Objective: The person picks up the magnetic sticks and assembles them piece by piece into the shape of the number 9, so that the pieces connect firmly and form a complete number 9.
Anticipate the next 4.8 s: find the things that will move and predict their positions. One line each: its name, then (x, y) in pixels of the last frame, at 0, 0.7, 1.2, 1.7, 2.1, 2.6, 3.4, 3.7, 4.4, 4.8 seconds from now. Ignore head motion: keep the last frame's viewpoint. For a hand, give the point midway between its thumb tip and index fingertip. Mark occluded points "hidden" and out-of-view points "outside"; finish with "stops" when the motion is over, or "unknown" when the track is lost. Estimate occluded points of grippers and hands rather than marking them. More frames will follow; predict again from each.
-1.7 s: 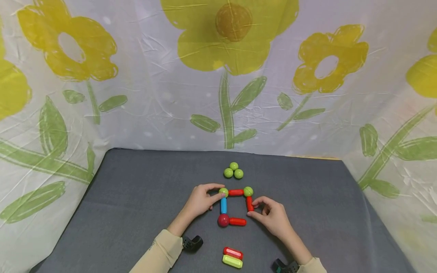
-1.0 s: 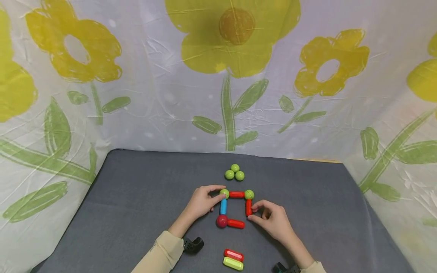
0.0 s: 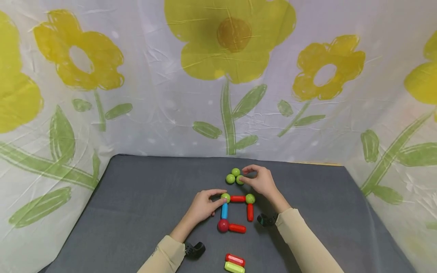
green magnetic ball: (240, 180) (239, 181) (242, 184) (252, 211) (252, 228) (251, 225) stops
left hand: (222, 195) (222, 195) (222, 195) (222, 195) (222, 195) (223, 195) (234, 216) (232, 223) stops
right hand: (235, 174) (233, 179) (236, 183) (245, 210) (245, 227) stops

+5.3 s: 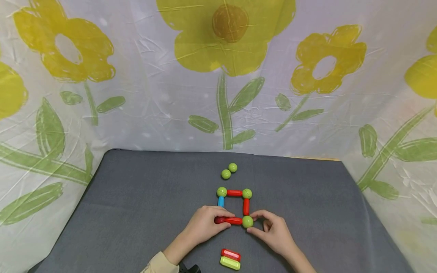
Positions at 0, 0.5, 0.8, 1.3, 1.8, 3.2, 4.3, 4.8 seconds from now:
left hand: (228, 218) (228, 218) (228, 219) (228, 219) (235, 217) (226, 213) (222, 206) (217, 203)
right hand: (242, 222) (245, 206) (244, 192) (239, 191) (239, 191) (240, 191) (240, 192) (242, 205)

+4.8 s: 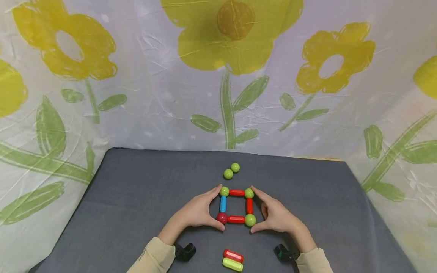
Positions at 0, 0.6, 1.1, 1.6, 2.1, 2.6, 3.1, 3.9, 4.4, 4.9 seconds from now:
right hand: (244, 206) (244, 205) (244, 206) (244, 204) (246, 206) (228, 251) (229, 255) (230, 260) (225, 260) (222, 259)

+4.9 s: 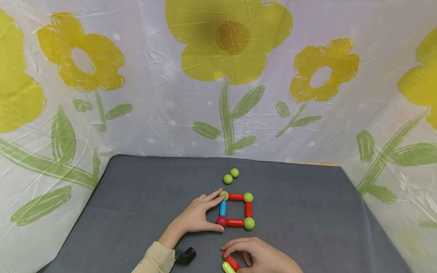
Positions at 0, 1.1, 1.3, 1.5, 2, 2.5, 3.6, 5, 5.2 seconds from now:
red magnetic stick: (231, 262) (249, 253) (247, 252) (247, 251) (251, 244) (250, 240) stops
right hand: (223, 259) (241, 252) (239, 254) (239, 254) (243, 246) (243, 242) (242, 241) (234, 164) (232, 162)

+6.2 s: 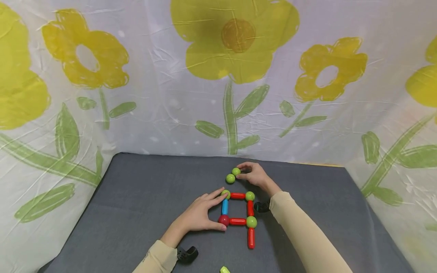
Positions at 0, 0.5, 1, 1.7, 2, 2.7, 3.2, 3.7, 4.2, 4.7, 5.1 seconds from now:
green magnetic ball: (236, 172) (242, 171) (255, 191) (261, 243) (257, 255) (254, 255) stops
right hand: (231, 171) (236, 171) (250, 190) (255, 241) (252, 251) stops

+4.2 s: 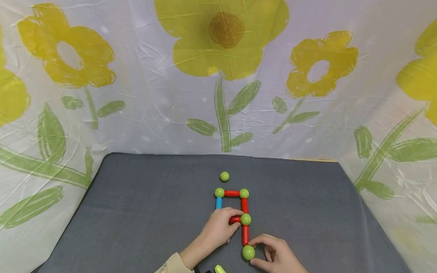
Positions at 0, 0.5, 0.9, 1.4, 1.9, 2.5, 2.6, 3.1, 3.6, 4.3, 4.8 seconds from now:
left hand: (237, 217) (237, 217) (238, 217) (230, 205) (219, 206) stops
right hand: (244, 250) (243, 250) (245, 251) (244, 250) (237, 253) (242, 249) (242, 247) (225, 259) (216, 272) (218, 272) (229, 250)

